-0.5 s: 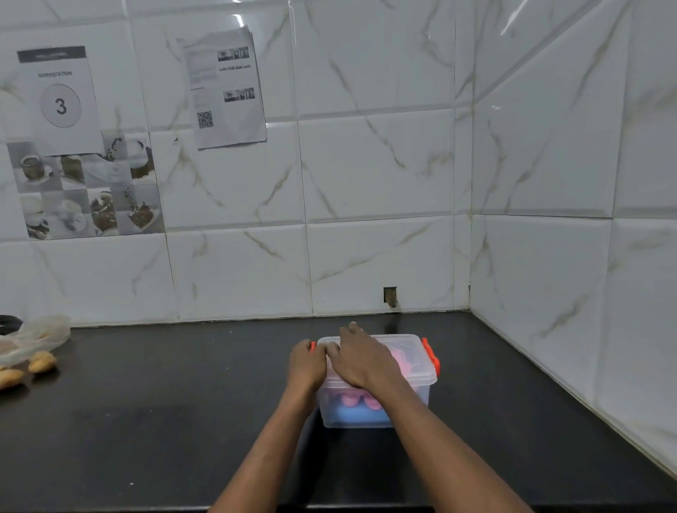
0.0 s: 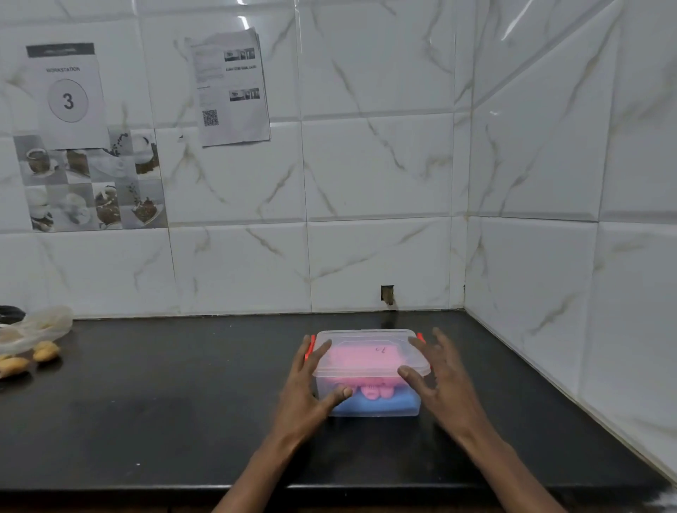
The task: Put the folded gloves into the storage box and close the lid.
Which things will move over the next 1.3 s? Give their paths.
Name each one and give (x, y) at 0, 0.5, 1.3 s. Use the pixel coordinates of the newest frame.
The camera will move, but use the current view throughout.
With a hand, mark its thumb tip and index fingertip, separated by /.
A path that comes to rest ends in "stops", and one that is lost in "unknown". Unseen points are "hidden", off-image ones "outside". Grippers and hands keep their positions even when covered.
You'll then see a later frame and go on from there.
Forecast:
clear lidded storage box with red latches: (368, 373) (370, 373) (351, 320)
left hand: (351, 389)/(329, 340) (344, 392)/(340, 358) (321, 336)/(329, 313)
right hand: (400, 369)/(407, 338) (402, 376)/(399, 358) (383, 328)/(372, 309)

